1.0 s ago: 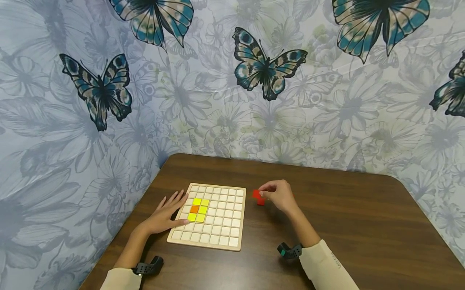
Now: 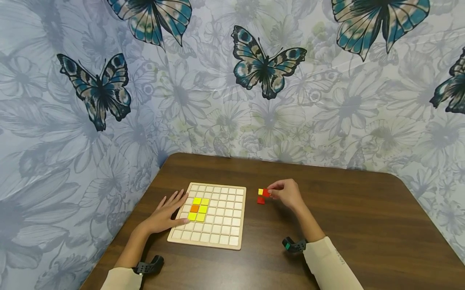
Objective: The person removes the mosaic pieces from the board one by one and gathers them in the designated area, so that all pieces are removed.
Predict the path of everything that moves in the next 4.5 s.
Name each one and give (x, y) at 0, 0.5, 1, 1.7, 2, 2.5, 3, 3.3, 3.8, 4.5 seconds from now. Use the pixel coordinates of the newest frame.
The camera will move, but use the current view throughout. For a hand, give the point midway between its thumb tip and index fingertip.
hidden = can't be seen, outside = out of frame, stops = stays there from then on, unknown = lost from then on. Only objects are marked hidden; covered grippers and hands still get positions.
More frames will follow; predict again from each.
right hand: (262, 190) (265, 193) (266, 197) (266, 197) (266, 197) (260, 192) (240, 197) (228, 199) (214, 199) (201, 202)

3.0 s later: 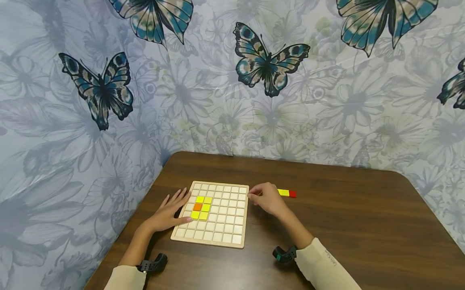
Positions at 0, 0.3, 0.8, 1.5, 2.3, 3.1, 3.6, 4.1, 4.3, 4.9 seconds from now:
yellow square mosaic tile: (208, 200) (208, 200) (208, 200) (208, 200) (207, 200) (207, 200) (211, 201) (221, 202) (225, 202) (238, 205)
right hand: (242, 196) (231, 197) (217, 198) (204, 200) (203, 201) (202, 197) (206, 198) (216, 200) (221, 199) (233, 203)

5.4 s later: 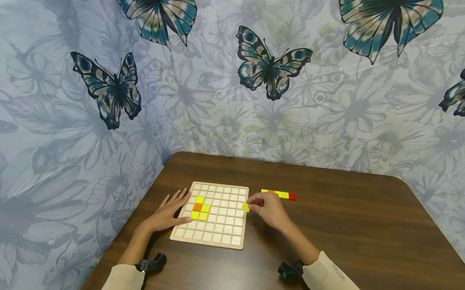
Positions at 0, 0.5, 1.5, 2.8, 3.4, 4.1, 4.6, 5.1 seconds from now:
yellow square mosaic tile: (246, 207) (250, 207) (267, 198) (279, 199) (280, 202) stops
right hand: (242, 205) (246, 204) (263, 195) (275, 195) (275, 198) (276, 197) (274, 194) (264, 196)

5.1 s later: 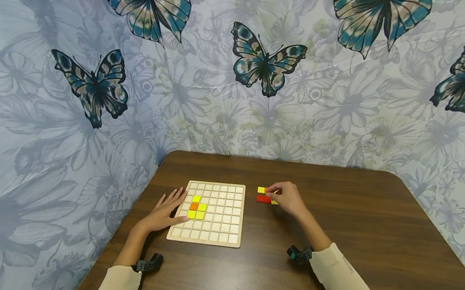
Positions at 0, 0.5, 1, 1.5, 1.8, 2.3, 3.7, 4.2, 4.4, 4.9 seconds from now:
yellow square mosaic tile: (202, 207) (202, 207) (202, 207) (202, 207) (202, 207) (202, 207) (201, 208) (202, 208) (202, 208) (212, 208)
right hand: (260, 194) (248, 201) (232, 206) (214, 206) (208, 207) (202, 208) (198, 206) (197, 205) (198, 204) (208, 204)

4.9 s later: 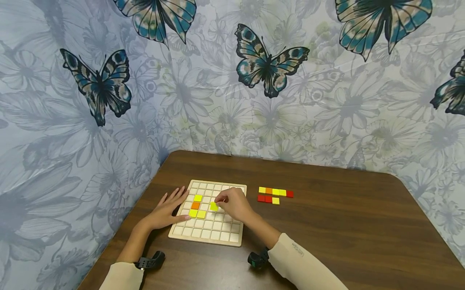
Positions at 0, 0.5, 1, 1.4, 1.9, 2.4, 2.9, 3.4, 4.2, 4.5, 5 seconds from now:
yellow square mosaic tile: (214, 207) (224, 205) (236, 205) (246, 205) (258, 202) (267, 197) (274, 193) (279, 193) (285, 198) stops
right hand: (210, 203) (220, 202) (232, 202) (243, 203) (254, 199) (263, 195) (271, 191) (276, 190) (281, 194) stops

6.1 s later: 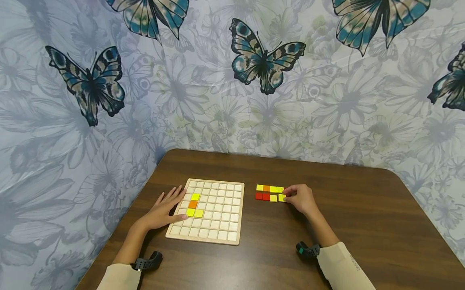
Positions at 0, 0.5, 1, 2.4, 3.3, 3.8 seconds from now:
right hand: (278, 196) (277, 197) (277, 194) (233, 207) (202, 215) (196, 213)

